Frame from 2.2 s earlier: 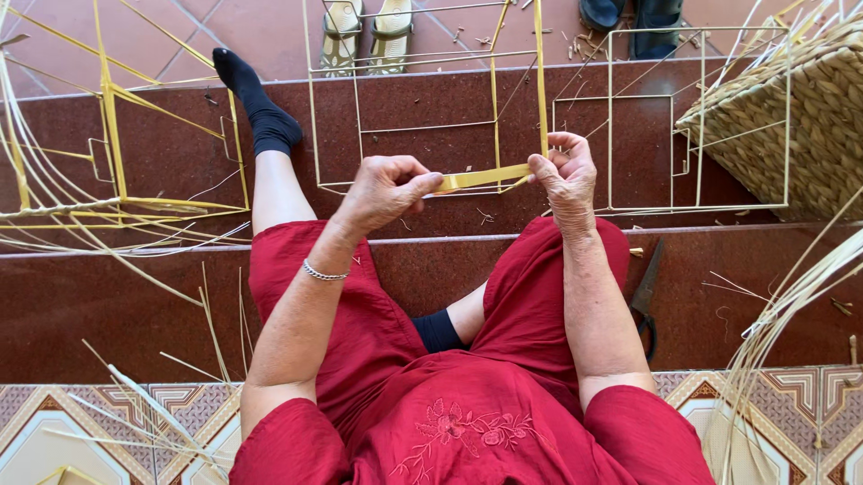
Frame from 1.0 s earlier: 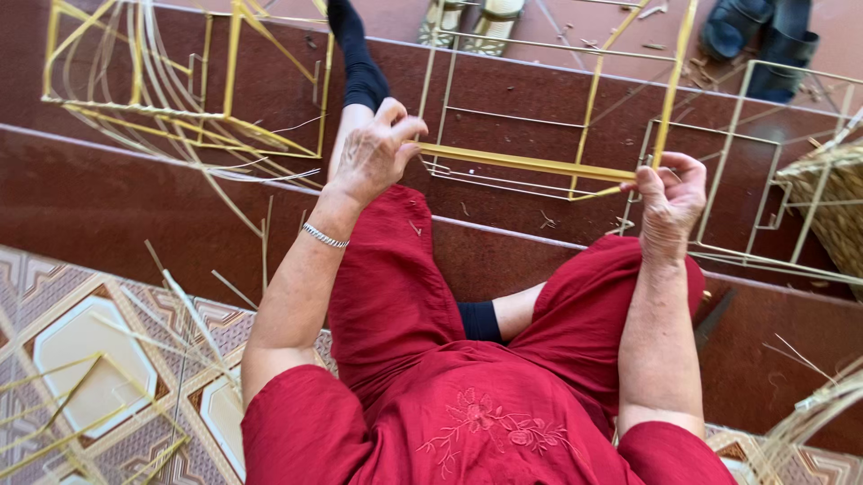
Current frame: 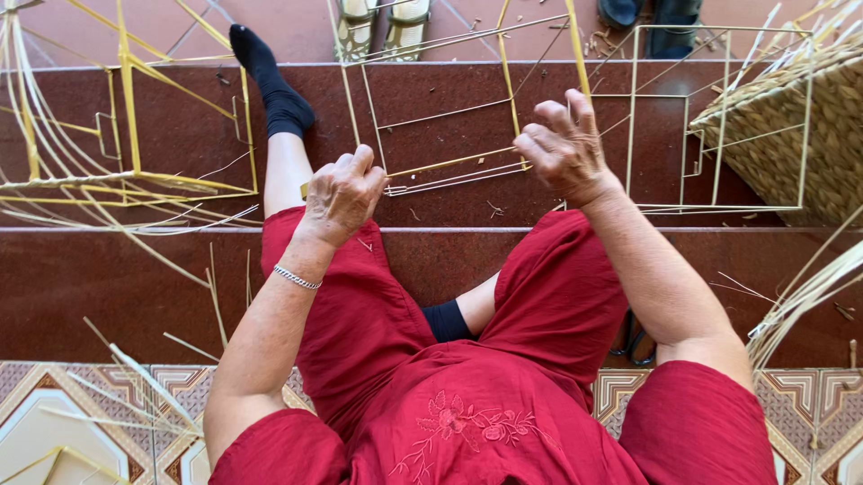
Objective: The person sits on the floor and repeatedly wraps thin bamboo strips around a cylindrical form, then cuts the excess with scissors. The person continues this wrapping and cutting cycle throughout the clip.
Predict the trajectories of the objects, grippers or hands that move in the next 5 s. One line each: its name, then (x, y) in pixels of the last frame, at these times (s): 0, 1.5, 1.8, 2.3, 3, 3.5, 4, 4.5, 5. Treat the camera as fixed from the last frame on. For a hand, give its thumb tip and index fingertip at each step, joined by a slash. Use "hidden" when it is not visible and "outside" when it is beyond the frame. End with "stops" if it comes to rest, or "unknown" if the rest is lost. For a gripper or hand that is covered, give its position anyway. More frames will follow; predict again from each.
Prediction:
rectangular wire basket frame: (458, 78) (458, 60) (455, 56) (456, 57) (446, 69) (440, 83) (431, 84) (437, 97) (439, 95)
roll of yellow tape: (307, 190) hidden (360, 211) (407, 217) (486, 200) (502, 177) (487, 182) (351, 205) (320, 208)
left hand: (383, 175)/(369, 186) (416, 192)/(410, 188) (429, 196)/(417, 202) (474, 190)/(465, 194) (485, 232)/(482, 221) (504, 189)/(496, 185) (491, 194)/(483, 193) (337, 197)/(340, 205) (342, 196)/(318, 198)
right hand: (527, 141)/(526, 142) (608, 88)/(602, 84) (615, 63)/(602, 65) (481, 184)/(470, 182) (521, 139)/(508, 157) (555, 127)/(549, 150) (554, 151)/(551, 151) (557, 150)/(556, 151) (565, 149)/(563, 152)

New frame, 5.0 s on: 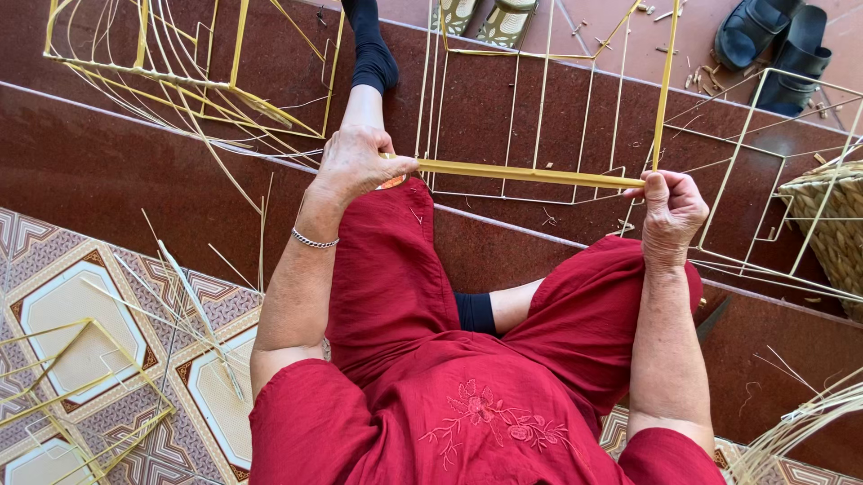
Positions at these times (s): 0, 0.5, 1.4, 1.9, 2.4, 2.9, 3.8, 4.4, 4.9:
roll of yellow tape: (390, 172) (386, 170) (379, 166) (400, 170) (421, 174) (441, 178) (440, 167) stops
left hand: (415, 166)/(390, 162) (430, 171)/(427, 164) (445, 165)/(446, 165) (458, 178)/(455, 174) (457, 181)/(452, 177) (439, 180)/(443, 166) stops
right hand: (654, 176)/(649, 178) (615, 165)/(619, 165) (660, 163)/(662, 164) (550, 172)/(555, 171) (542, 181)/(549, 174) (552, 175)/(559, 170) (455, 169)/(457, 167) (457, 158)/(464, 159) (477, 128)/(486, 123)

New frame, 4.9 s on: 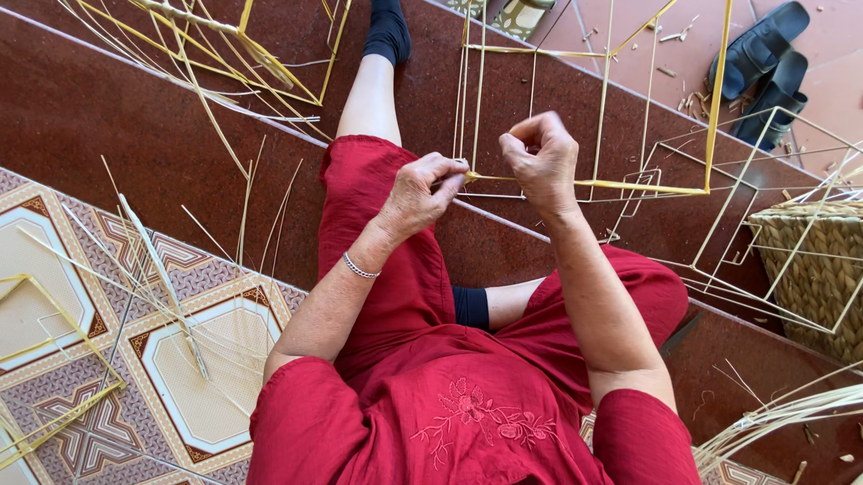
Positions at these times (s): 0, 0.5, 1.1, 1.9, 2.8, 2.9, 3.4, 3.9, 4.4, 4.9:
rectangular wire basket frame: (587, 94) (583, 94) (584, 73) (586, 106) (582, 112) (584, 112) (609, 117) (603, 114) stops
roll of yellow tape: (460, 168) (454, 168) (603, 158) (549, 197) (425, 137) (426, 136) hidden hidden hidden hidden
left hand: (463, 177)/(465, 167) (458, 175)/(445, 173) (587, 189)/(597, 166) (551, 184)/(538, 195) (455, 150)/(423, 140) (458, 149)/(426, 138) (488, 168)/(487, 162) (483, 171)/(475, 169) (495, 178)/(488, 175) (494, 185)/(488, 181)
right hand: (505, 133)/(514, 130) (467, 171)/(479, 176) (644, 140)/(647, 154) (663, 208)/(683, 200) (662, 208)/(677, 205) (664, 209)/(679, 206) (701, 186)/(715, 182) (638, 193)/(642, 193) (637, 203)/(651, 181) (574, 186)/(585, 190)

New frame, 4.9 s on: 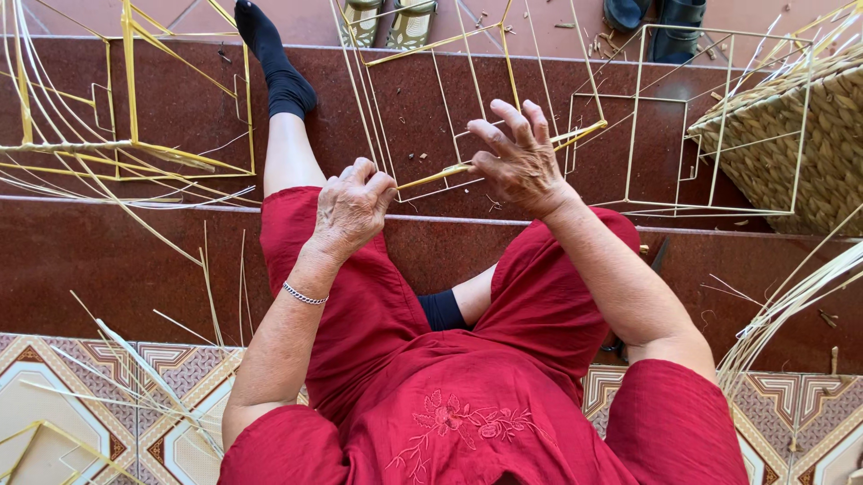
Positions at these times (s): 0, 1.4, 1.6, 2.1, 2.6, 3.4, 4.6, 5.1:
rectangular wire basket frame: (465, 88) (458, 84) (464, 87) (464, 76) (456, 56) (459, 82) (465, 92) (457, 95)
roll of yellow tape: hidden (378, 200) (368, 209) (380, 206) (443, 137) (479, 179) (340, 182) hidden
left hand: (395, 191)/(388, 190) (387, 209)/(372, 163) (375, 221)/(358, 185) (391, 199)/(389, 193) (413, 177)/(425, 166) (488, 170)/(483, 181) (364, 180)/(346, 158) (380, 183)/(366, 182)
right hand: (475, 165)/(485, 165) (400, 192)/(399, 183) (402, 191)/(402, 187) (386, 198)/(403, 193) (518, 68)/(524, 85) (584, 147)/(590, 144) (583, 139)/(591, 136) (483, 166)/(483, 156)

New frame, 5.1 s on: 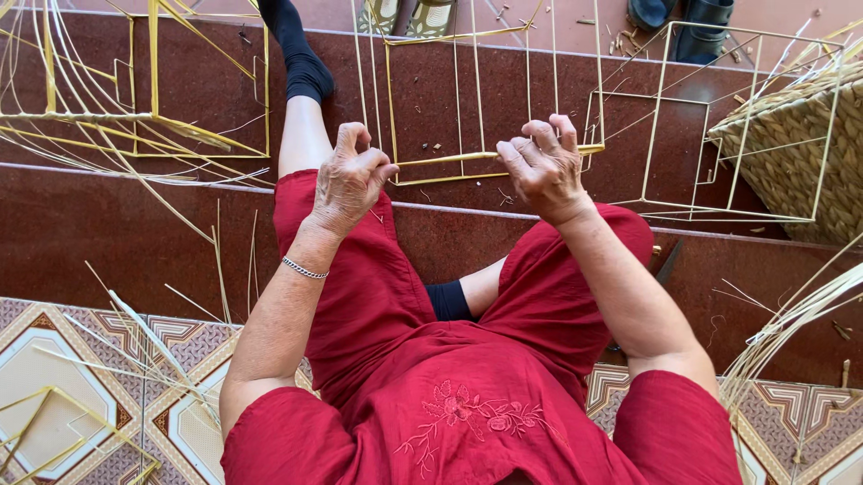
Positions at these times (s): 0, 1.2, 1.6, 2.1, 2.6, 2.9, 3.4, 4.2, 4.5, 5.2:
rectangular wire basket frame: (479, 81) (501, 75) (493, 74) (465, 93) (470, 99) (470, 71) (487, 76) (497, 81) (500, 83) (505, 81)
roll of yellow tape: hidden hidden (391, 160) (394, 163) (432, 161) (441, 117) (556, 136) (414, 158) (369, 161) (332, 153)
left hand: (395, 167)/(382, 165) (423, 165)/(415, 162) (396, 167)/(391, 146) (387, 155)/(385, 149) (423, 140)/(420, 152) (438, 133)/(442, 131) (537, 132)/(547, 132) (403, 141)/(403, 151) (382, 150)/(368, 153) (393, 146)/(404, 143)
right hand: (500, 155)/(501, 145) (506, 139)/(506, 139) (433, 170)/(429, 146) (426, 143)/(432, 142) (454, 118)/(454, 125) (532, 43)/(521, 55) (623, 104)/(620, 121) (614, 121)/(624, 113) (620, 119)/(630, 115) (613, 116)/(636, 105)

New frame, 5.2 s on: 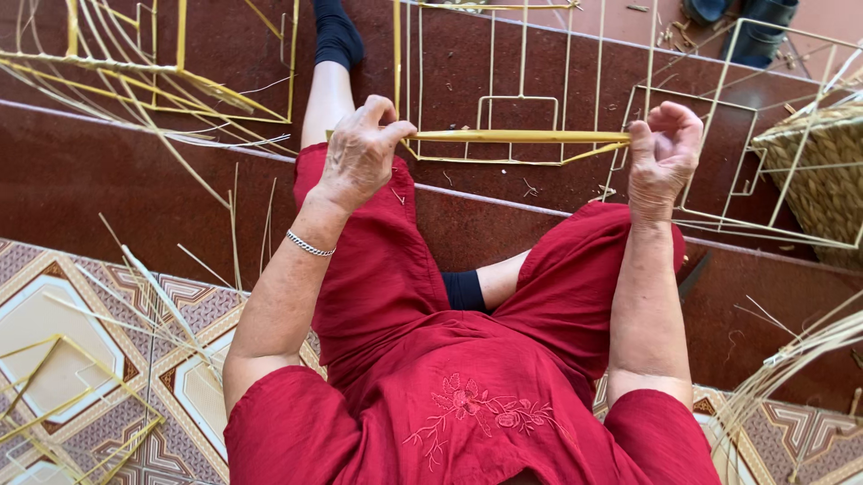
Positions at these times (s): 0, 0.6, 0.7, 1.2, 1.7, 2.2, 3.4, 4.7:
rectangular wire basket frame: (523, 74) (516, 69) (520, 68) (528, 60) (527, 62) (540, 68) (536, 78) (532, 86)
roll of yellow tape: (333, 136) (338, 128) (342, 128) (359, 132) (361, 129) (365, 145) hidden (388, 164)
black scissors: (690, 280) (690, 280) (690, 280) (690, 280) (690, 280) (690, 280) (690, 280) (693, 332)
left hand: (399, 133)/(410, 132) (417, 136)/(404, 138) (420, 139)/(406, 138) (428, 143)/(437, 132) (448, 148)/(427, 147) (432, 148)/(429, 146) (447, 142)/(438, 141) (417, 137)/(414, 141)
right hand: (636, 122)/(662, 112) (582, 132)/(599, 133) (600, 133)/(621, 137) (527, 145)/(531, 130) (525, 136)/(543, 140) (560, 135)/(567, 135) (684, 301)/(696, 296) (675, 327)/(674, 319)

